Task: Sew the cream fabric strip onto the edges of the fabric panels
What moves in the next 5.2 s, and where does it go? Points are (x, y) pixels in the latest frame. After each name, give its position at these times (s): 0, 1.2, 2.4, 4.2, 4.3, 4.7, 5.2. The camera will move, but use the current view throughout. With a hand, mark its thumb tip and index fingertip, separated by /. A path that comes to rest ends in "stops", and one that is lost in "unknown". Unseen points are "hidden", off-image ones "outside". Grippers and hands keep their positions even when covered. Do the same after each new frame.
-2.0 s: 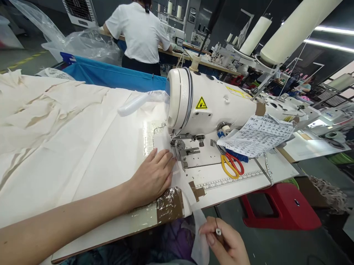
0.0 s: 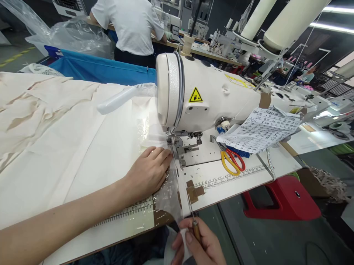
wooden-handled awl: (195, 225) (190, 230) (177, 161) hidden (208, 231) (195, 221) (197, 204)
cream fabric panel: (173, 191) (163, 194) (168, 176) (186, 208) (187, 206) (177, 213) (177, 206)
left hand: (165, 166)/(172, 156) (164, 148)/(167, 152) (169, 148)/(168, 147) (160, 162)/(172, 154) (161, 160)/(172, 153) (160, 158)/(172, 152) (163, 155)/(173, 155)
right hand: (186, 226)/(178, 228) (175, 233)/(157, 224) (181, 167)/(176, 160) unknown

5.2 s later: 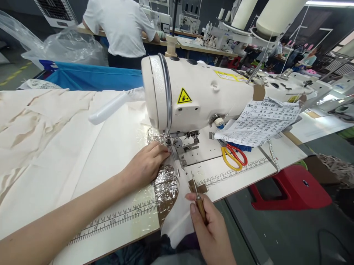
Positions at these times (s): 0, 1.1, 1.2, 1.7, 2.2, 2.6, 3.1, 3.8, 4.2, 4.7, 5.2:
wooden-handled awl: (200, 202) (182, 175) (181, 175) (154, 196) (184, 171) (178, 165) (177, 164) (177, 160) (178, 166) (196, 211) (197, 200)
cream fabric panel: (180, 206) (171, 191) (170, 191) (161, 183) (167, 175) (164, 171) (164, 171) (165, 168) (166, 175) (174, 200) (177, 201)
left hand: (162, 157)/(173, 156) (162, 157)/(169, 155) (162, 157)/(169, 153) (166, 152)/(167, 153) (168, 147)/(166, 151) (168, 146)/(166, 150) (168, 146)/(166, 150) (165, 146)/(163, 149) (161, 151)/(170, 153) (168, 162)/(173, 154) (170, 169)/(173, 153)
right hand: (193, 204)/(186, 197) (185, 180)/(176, 174) (184, 179)/(175, 173) (160, 202)/(145, 198) (186, 176)/(182, 165) (181, 170)/(176, 163) (179, 169)/(175, 161) (179, 170)/(176, 161) (181, 176)/(181, 163) (199, 217)/(191, 207) (199, 207)/(192, 197)

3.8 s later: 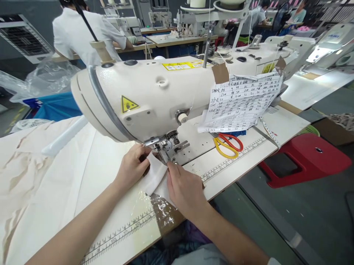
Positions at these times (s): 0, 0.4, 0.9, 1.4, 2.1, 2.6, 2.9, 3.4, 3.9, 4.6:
wooden-handled awl: (167, 163) (169, 170) (193, 211) (192, 200) (178, 191) (172, 183) (170, 181) (182, 186) (193, 180) (194, 181)
cream fabric panel: (157, 175) (158, 182) (169, 206) (172, 206) (167, 201) (162, 188) (158, 187) (161, 184) (148, 161) (140, 154)
left hand: (152, 153)/(151, 156) (148, 159)/(158, 158) (157, 168)/(162, 158) (160, 175)/(162, 158) (160, 179)/(162, 161) (156, 173)/(160, 158) (148, 166)/(156, 155) (159, 175)/(162, 161) (158, 178)/(164, 164) (162, 180)/(165, 164)
right hand: (170, 173)/(167, 165) (174, 179)/(171, 166) (197, 217)/(188, 209) (195, 207)/(187, 198) (183, 196)/(175, 191) (177, 188)/(169, 185) (171, 185)/(167, 187) (181, 190)/(177, 192) (186, 183)/(185, 181) (186, 183)/(184, 179)

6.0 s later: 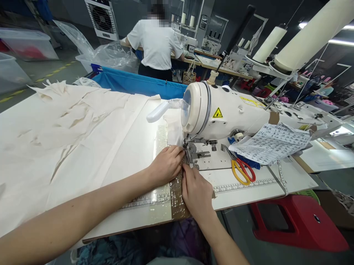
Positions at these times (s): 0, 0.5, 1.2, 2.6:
wooden-handled awl: (185, 166) (190, 177) (189, 178) hidden
left hand: (180, 161)/(184, 152) (168, 160)/(170, 157) (7, 106)/outside unknown
right hand: (187, 173)/(183, 164) (189, 183)/(189, 168) (187, 186)/(186, 171) unknown

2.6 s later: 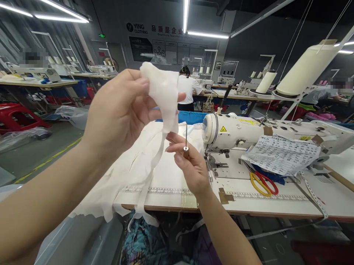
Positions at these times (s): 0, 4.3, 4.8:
cream fabric panel: (163, 103) (211, 187) (213, 186)
left hand: (146, 81)/(156, 85) (204, 171)/(207, 166) (205, 172)/(207, 167)

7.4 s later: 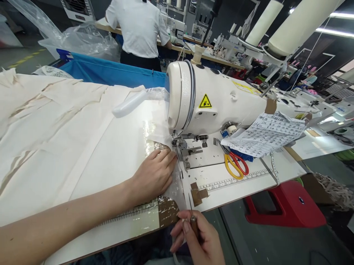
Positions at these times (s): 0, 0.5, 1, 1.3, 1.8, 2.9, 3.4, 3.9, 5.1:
wooden-handled awl: (194, 222) (193, 217) (193, 213) (192, 171) (182, 163) (203, 239) (208, 237) (202, 225) (200, 200)
cream fabric panel: (179, 188) (183, 196) (175, 193) (180, 178) (173, 174) (190, 207) (191, 212) (187, 209) (181, 204)
left hand: (171, 170)/(176, 159) (170, 162)/(174, 155) (170, 148)/(172, 150) (172, 148)/(172, 151) (173, 148)/(172, 148) (171, 158)/(176, 156) (168, 165)/(177, 157) (165, 161)/(179, 154) (168, 159)/(179, 160)

